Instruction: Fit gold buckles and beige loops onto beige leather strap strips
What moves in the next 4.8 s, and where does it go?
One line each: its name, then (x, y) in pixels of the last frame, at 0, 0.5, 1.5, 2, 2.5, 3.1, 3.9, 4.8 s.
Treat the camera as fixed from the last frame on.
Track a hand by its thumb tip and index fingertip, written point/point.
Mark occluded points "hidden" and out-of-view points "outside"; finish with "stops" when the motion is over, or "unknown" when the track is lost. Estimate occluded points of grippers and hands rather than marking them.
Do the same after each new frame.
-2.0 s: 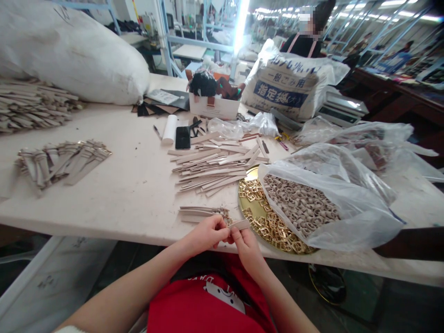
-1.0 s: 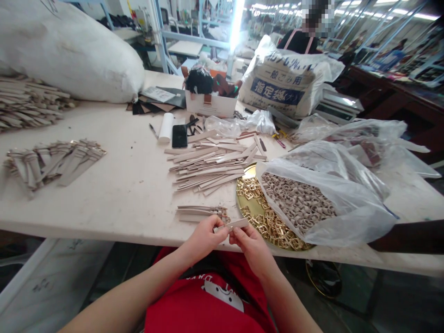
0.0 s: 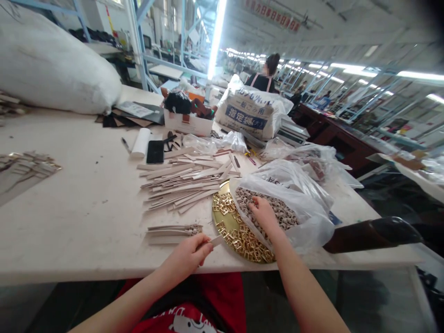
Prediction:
beige leather strap with gold buckle: (214, 242) (218, 230) (210, 240) (211, 247) (209, 254) (209, 254) (210, 259) (205, 266)
small beige loop: (251, 203) (229, 224) (212, 241) hidden hidden hidden hidden hidden
left hand: (212, 246)/(208, 254) (215, 236)/(214, 243) (209, 247)/(210, 252) (205, 248)/(200, 249) (205, 254)/(200, 257) (207, 262)/(210, 253) (213, 261)/(211, 262) (202, 271)/(201, 268)
right hand: (252, 205)/(251, 203) (233, 223)/(233, 219) (215, 243)/(213, 236) (222, 239)/(214, 245) (214, 248)/(212, 256) (212, 249)/(216, 247) (211, 255)/(213, 258) (212, 265)/(208, 265)

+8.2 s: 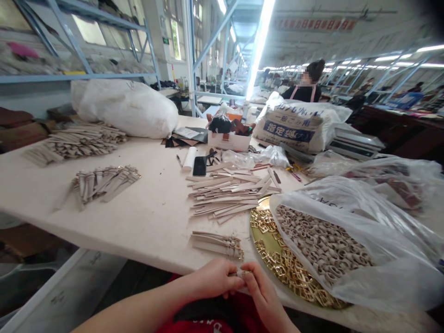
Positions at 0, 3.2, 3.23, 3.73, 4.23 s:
black smartphone: (200, 166) hidden hidden hidden (236, 218)

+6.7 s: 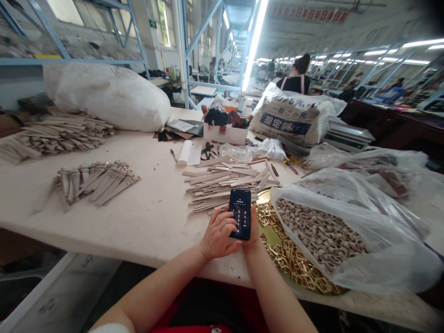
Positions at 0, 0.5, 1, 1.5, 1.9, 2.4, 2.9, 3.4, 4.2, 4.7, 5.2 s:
left hand: (241, 243)/(238, 233) (243, 242)/(240, 231) (238, 233)/(236, 224) (238, 233)/(236, 224) (238, 233)/(236, 224) (239, 236)/(238, 229) (241, 236)/(238, 224) (238, 224)/(234, 213) (220, 226)/(226, 227) (230, 239)/(232, 241) (227, 235)/(230, 238)

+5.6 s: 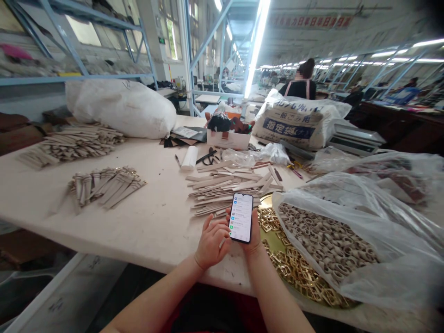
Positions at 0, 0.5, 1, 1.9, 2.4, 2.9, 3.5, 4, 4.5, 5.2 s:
left hand: (228, 239)/(230, 241) (232, 240)/(234, 237) (229, 236)/(230, 228) (226, 234)/(230, 234) (226, 236)/(231, 236) (226, 236)/(232, 235) (227, 237)/(233, 235) (228, 241)/(233, 241) stops

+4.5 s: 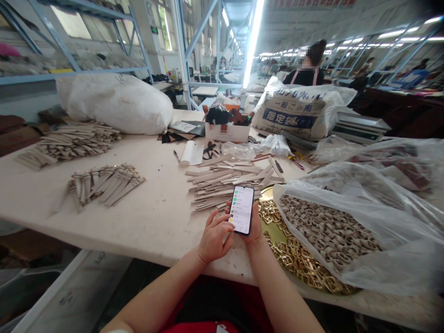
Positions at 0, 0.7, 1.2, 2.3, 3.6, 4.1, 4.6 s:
left hand: (230, 235)/(234, 235) (230, 234)/(234, 235) (233, 239)/(237, 237) (233, 238)/(236, 237) (238, 245)/(243, 241) (231, 232)/(235, 232) (236, 238)/(240, 234)

